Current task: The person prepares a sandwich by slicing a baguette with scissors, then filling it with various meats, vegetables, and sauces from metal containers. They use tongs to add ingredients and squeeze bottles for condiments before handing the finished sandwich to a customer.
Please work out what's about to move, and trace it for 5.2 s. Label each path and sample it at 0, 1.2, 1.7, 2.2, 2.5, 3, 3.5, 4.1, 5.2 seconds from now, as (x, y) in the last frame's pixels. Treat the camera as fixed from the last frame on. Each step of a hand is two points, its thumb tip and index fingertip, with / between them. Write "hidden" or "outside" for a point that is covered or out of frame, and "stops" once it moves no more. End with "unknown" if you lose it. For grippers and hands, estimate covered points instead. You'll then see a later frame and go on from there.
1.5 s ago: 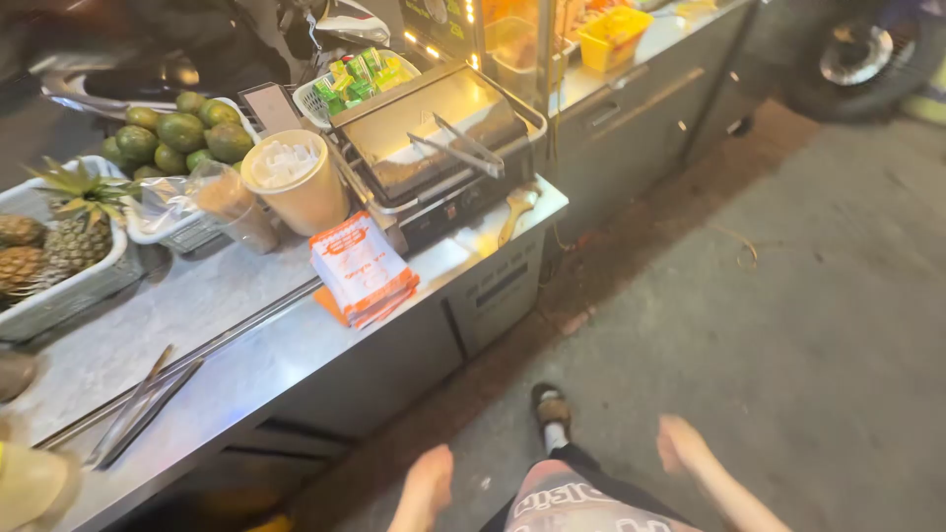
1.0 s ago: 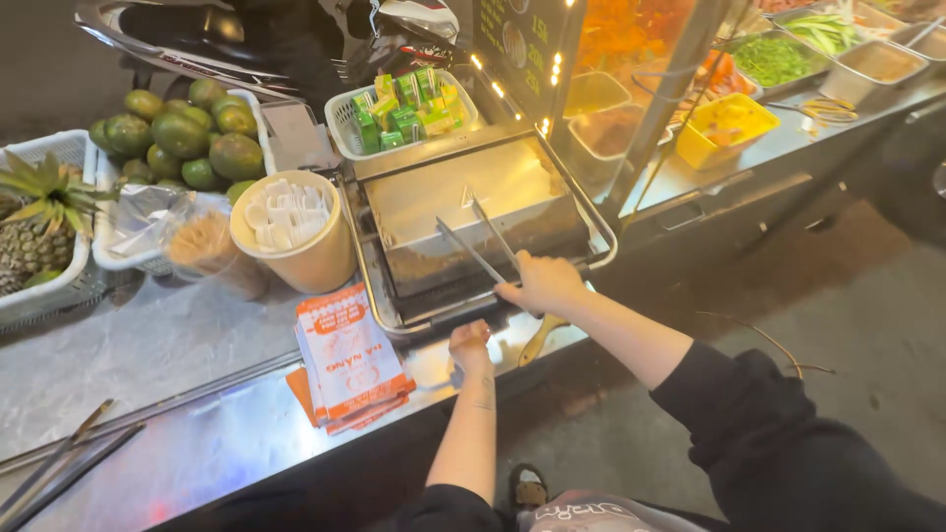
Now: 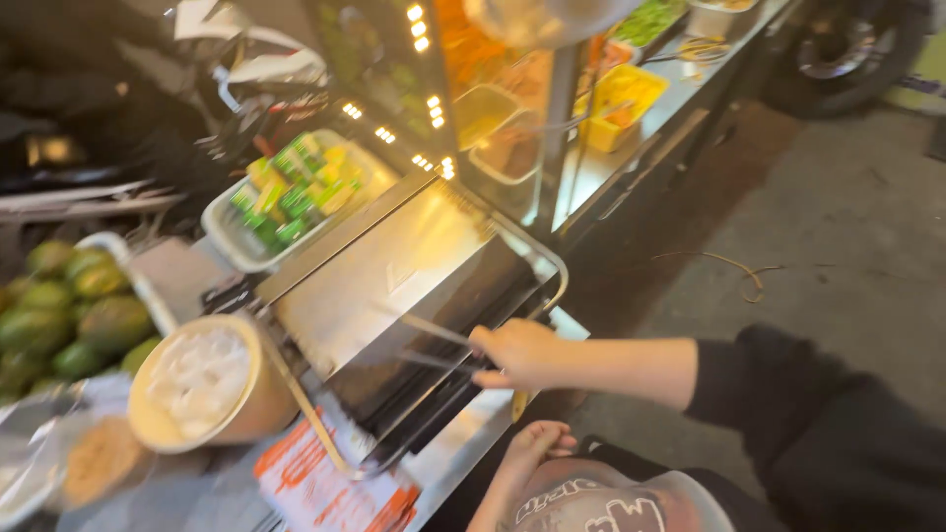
metal tongs: (440, 349) (647, 71) stops
gold-handled scissors: (695, 52) hidden (657, 82) (700, 76) (705, 74) outside outside outside (717, 2)
left hand: (558, 427)/(566, 430) (686, 176)/(686, 169) outside outside outside outside outside outside outside
right hand: (476, 378)/(478, 352) (665, 68)/(673, 61) (672, 87)/(666, 75) (722, 86)/(717, 83) (725, 85)/(713, 85) outside outside/(710, 10) (733, 6)/(708, 67) outside/(711, 56)

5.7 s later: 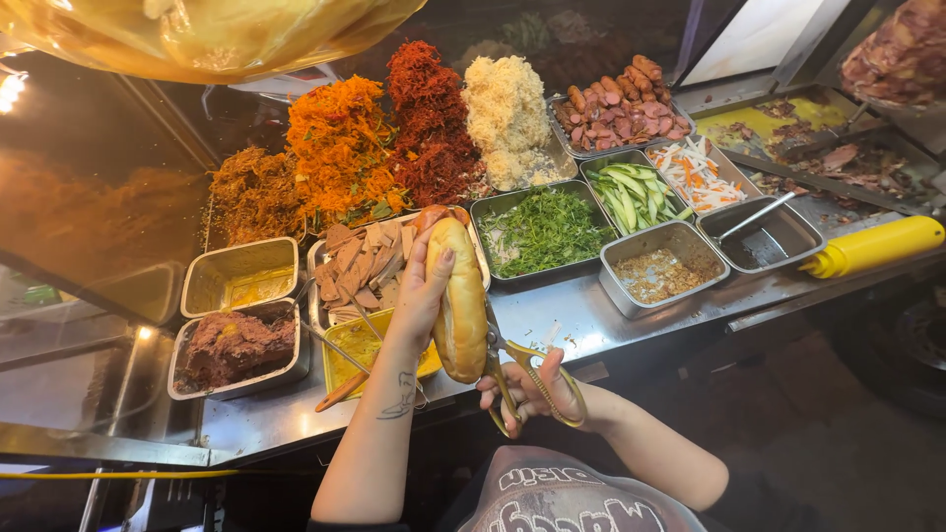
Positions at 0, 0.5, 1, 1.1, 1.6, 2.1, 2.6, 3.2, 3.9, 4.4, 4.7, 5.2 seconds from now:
gold-handled scissors: (500, 347) (518, 337) (536, 378) (550, 372) hidden hidden hidden hidden hidden (447, 337) stops
baguette: (458, 300) (471, 313) (403, 312) (376, 306) (535, 299) (507, 324) (526, 324) (467, 307) (322, 435) (279, 436) (238, 523) (277, 475)
metal spoon: hidden hidden hidden hidden hidden hidden hidden hidden hidden hidden (294, 299) (268, 297)
left hand: (450, 253)/(445, 229) (470, 272)/(465, 243) (392, 274)/(392, 271) (357, 266)/(339, 238) (578, 390)/(537, 364) (531, 378)/(463, 304) (529, 386)/(480, 302) (499, 400)/(465, 352) (228, 464)/(242, 429) (257, 490)/(266, 408) outside/(245, 501) (250, 496)/(259, 448)
right hand: (561, 353)/(479, 391) (591, 353)/(491, 382) (557, 369)/(564, 421) (541, 376)/(560, 404) (539, 339)/(536, 293) (530, 394)/(528, 315) (574, 345)/(543, 302) (506, 338)/(471, 291) (293, 369)/(287, 380) (271, 361)/(273, 362) (304, 279)/(311, 242) (271, 280)/(280, 281)

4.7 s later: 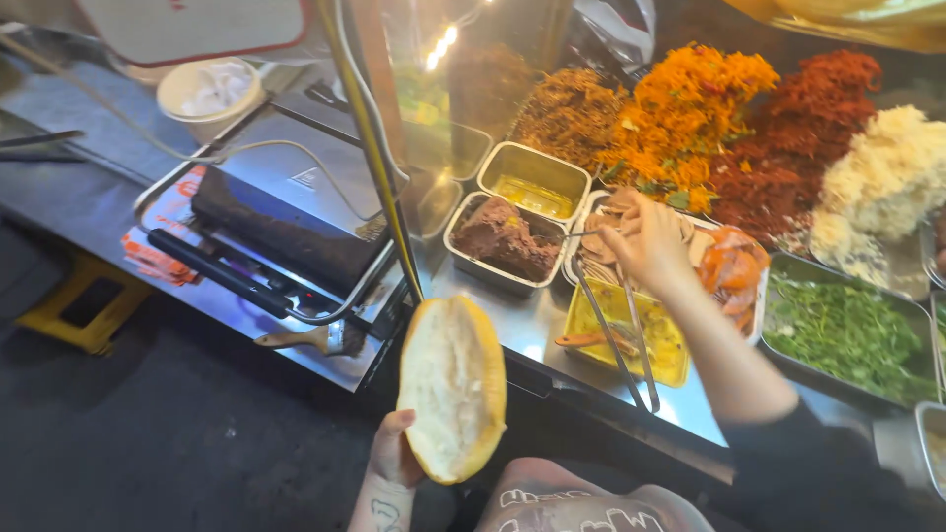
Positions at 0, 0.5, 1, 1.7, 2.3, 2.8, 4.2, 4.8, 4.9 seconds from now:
baguette: (451, 387) (477, 367) (499, 337) (489, 336) (499, 317) (500, 311) (489, 253) (504, 287) (498, 296)
metal spoon: (569, 235) (550, 220) (550, 228) (547, 255) (553, 283) hidden hidden (570, 187) (551, 200)
left hand: (412, 411)/(454, 371) (459, 370)/(468, 333) (487, 326)/(476, 298) (474, 323)/(464, 294) (484, 334)/(472, 263) (482, 309)/(475, 249) (475, 230)/(481, 213) (486, 271)/(488, 237) (484, 276)/(493, 239)
right hand: (598, 227)/(617, 197) (567, 208)/(566, 212) (593, 222)/(579, 227) (613, 239)/(592, 244) (602, 280)/(587, 278) (634, 267)/(608, 282) (521, 372)/(515, 369) (628, 173)/(612, 177) (610, 227)/(623, 197)

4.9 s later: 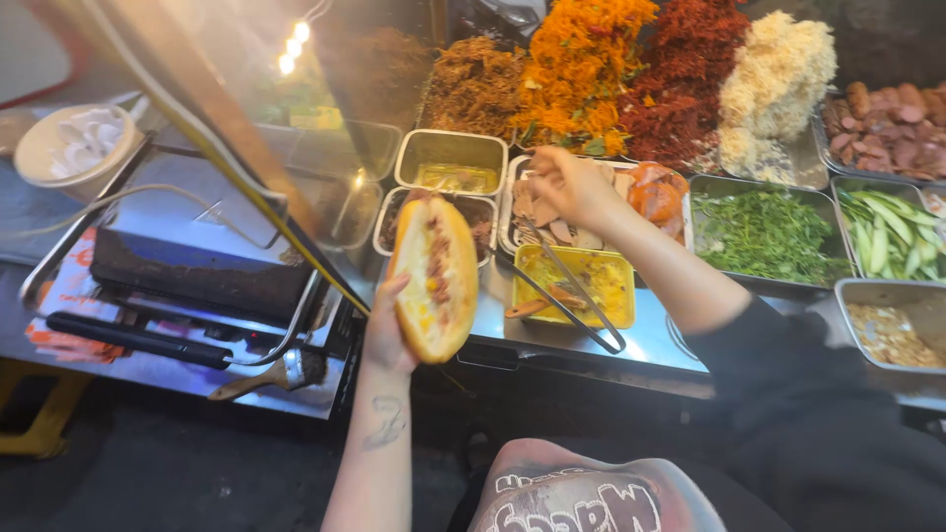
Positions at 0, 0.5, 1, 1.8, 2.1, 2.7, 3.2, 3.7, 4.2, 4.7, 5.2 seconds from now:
metal tongs: (569, 299) (722, 202) (863, 216) (925, 300) outside outside outside outside outside outside outside
baguette: (435, 278) (489, 277) (604, 295) (734, 282) (750, 267) (768, 254) (794, 239) (837, 228) (855, 225) (851, 232) (914, 234)
left hand: (414, 262)/(417, 224) (462, 268)/(484, 244) (593, 281)/(593, 240) (733, 292)/(700, 245) (754, 284)/(722, 215) (752, 269)/(767, 222) (797, 240)/(751, 202) (861, 242)/(780, 203) (885, 237)/(801, 193) (867, 222)/(814, 201) (929, 243)/(859, 199)
right hand: (531, 183)/(536, 152) (707, 261)/(698, 201) (843, 257)/(850, 234) (861, 357)/(860, 315) (904, 332)/(897, 298) (898, 308)/(895, 283) outside outside outside outside outside

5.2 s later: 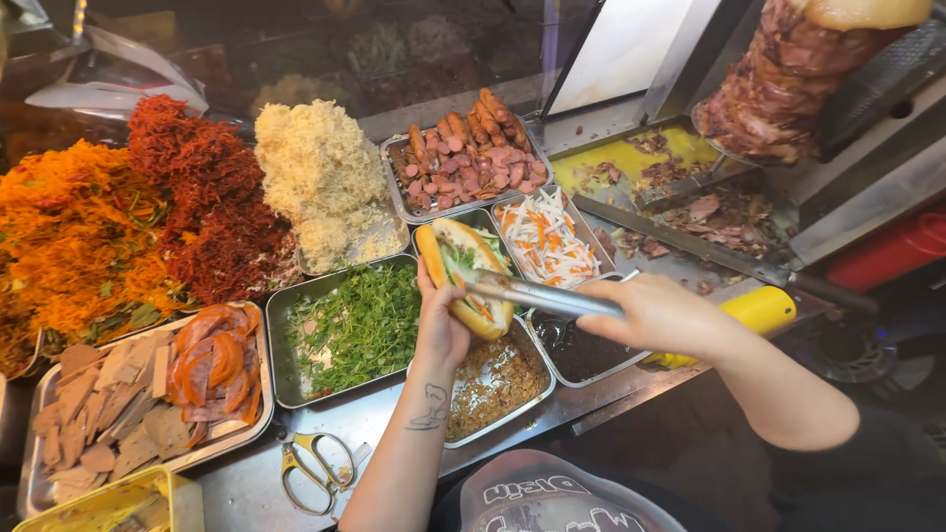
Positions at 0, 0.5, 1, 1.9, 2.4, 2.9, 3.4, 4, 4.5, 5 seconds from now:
metal tongs: (544, 297) (543, 188) (517, 182) (529, 298) (661, 262) (653, 259) (660, 267) (522, 302) (365, 326) (231, 408)
baguette: (466, 278) (448, 291) (436, 277) (469, 276) (481, 279) (489, 288) (497, 297) (466, 327) (240, 455) outside
left hand: (464, 291)/(422, 257) (435, 284)/(416, 266) (426, 279)/(397, 254) (455, 290)/(430, 250) (466, 289)/(451, 250) (473, 299)/(459, 257) (484, 306)/(467, 261) (454, 356)/(413, 298) (233, 485)/(176, 444) outside
right hand: (587, 323)/(579, 297) (551, 215)/(557, 206) (539, 209)/(544, 192) (568, 334)/(564, 301) (682, 295)/(694, 280) (678, 288)/(682, 276) (686, 298)/(692, 286) (585, 341)/(573, 299) (425, 356)/(411, 317) (279, 425)/(289, 400)

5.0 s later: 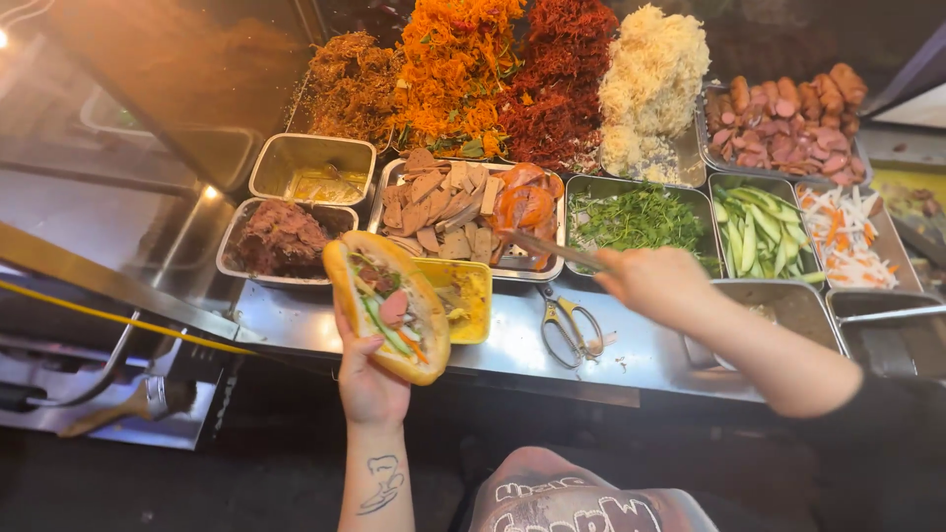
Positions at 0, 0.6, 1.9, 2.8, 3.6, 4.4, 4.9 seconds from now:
metal tongs: (554, 250) (521, 262) (458, 242) (562, 274) (692, 166) (720, 176) (694, 281)
baguette: (387, 306) (394, 298) (362, 320) (452, 251) (558, 258) (579, 255) (601, 243)
left hand: (382, 333)/(335, 280) (379, 324)/(350, 274) (347, 352)/(309, 301) (446, 287)/(404, 238) (543, 272)/(522, 230) (570, 265)/(540, 228) (599, 258)/(560, 212)
right hand: (600, 279)/(599, 266) (554, 287)/(561, 267) (489, 257)/(495, 247) (620, 320)/(610, 290) (700, 183)/(707, 191) (742, 202)/(744, 196) (741, 333)/(747, 305)

